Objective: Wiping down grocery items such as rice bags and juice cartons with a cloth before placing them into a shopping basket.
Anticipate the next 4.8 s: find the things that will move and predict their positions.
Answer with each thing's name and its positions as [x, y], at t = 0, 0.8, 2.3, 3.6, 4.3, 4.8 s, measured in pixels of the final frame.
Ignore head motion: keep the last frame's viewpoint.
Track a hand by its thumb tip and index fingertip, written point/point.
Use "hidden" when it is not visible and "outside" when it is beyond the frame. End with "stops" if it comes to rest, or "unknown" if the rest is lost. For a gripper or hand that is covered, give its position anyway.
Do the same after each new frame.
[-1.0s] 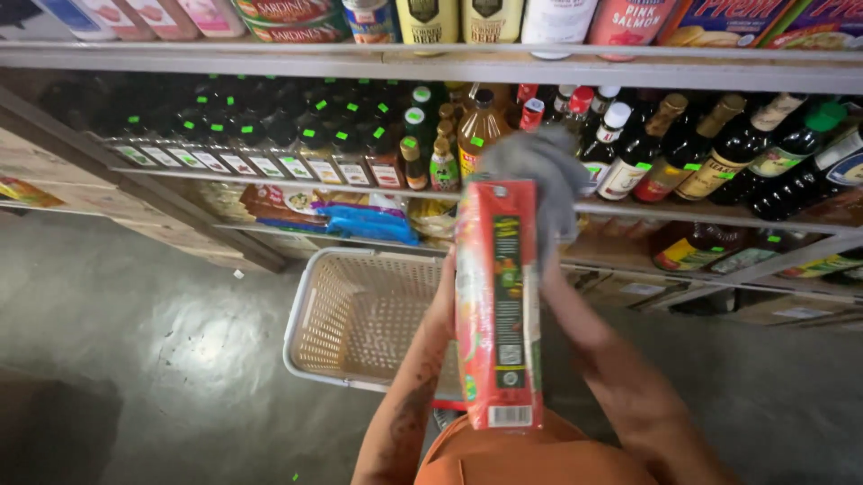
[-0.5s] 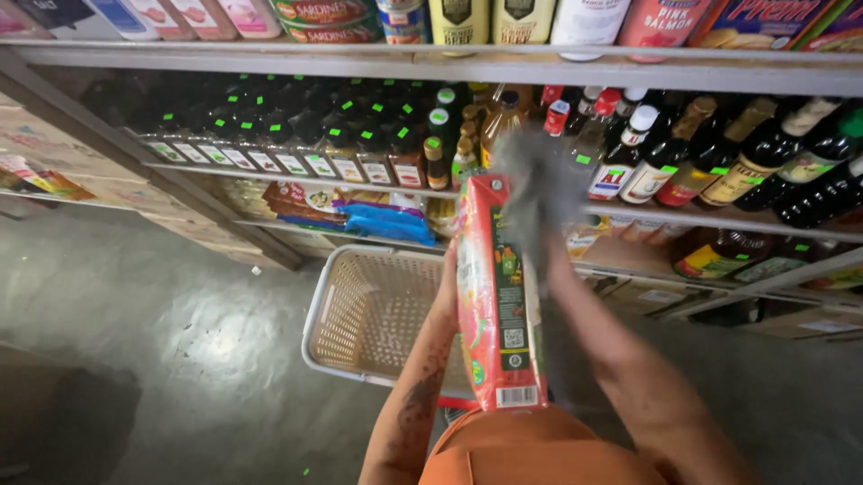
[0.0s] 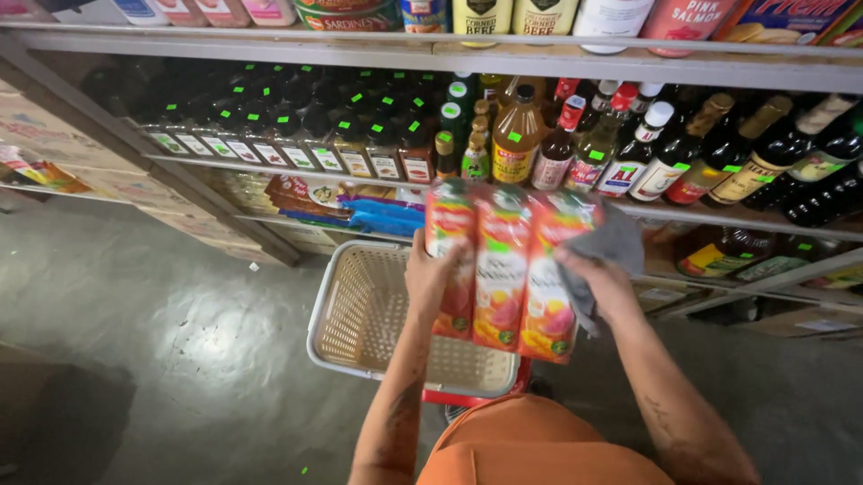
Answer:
red juice carton three-pack: [507, 275] [609, 371] [633, 272] hidden [642, 240] [642, 240]
grey cloth: [604, 256] [705, 408] [705, 285] hidden [634, 261] [614, 228]
left hand: [464, 246]/[441, 232] [651, 391]/[672, 339] [624, 256]/[620, 223] [536, 191]/[547, 195] [566, 202]/[577, 204] [605, 218]/[605, 213]
right hand: [561, 265]/[564, 265] [761, 401]/[724, 375] [712, 252]/[708, 259] [612, 203]/[620, 193] [645, 253]/[646, 247] [630, 229]/[624, 224]

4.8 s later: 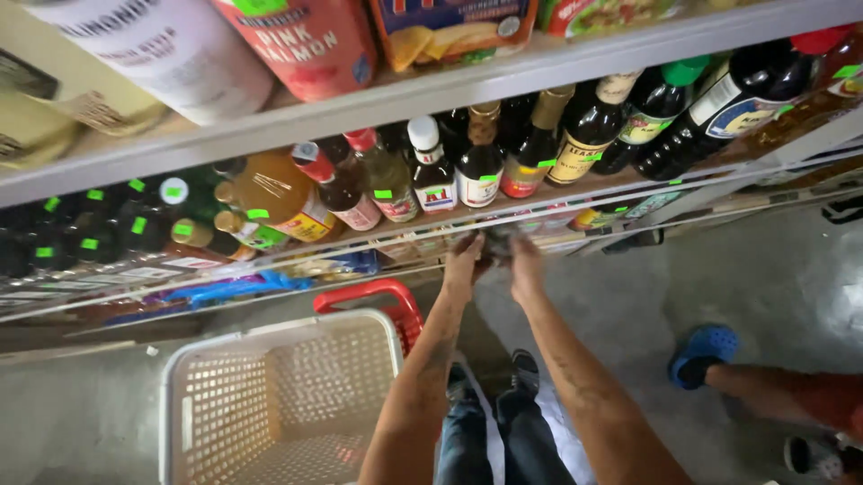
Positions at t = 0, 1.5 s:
grey cloth: [495, 247] [407, 456]
left hand: [480, 242]/[479, 233] [386, 454]/[364, 432]
right hand: [514, 241]/[506, 235] [440, 457]/[428, 409]

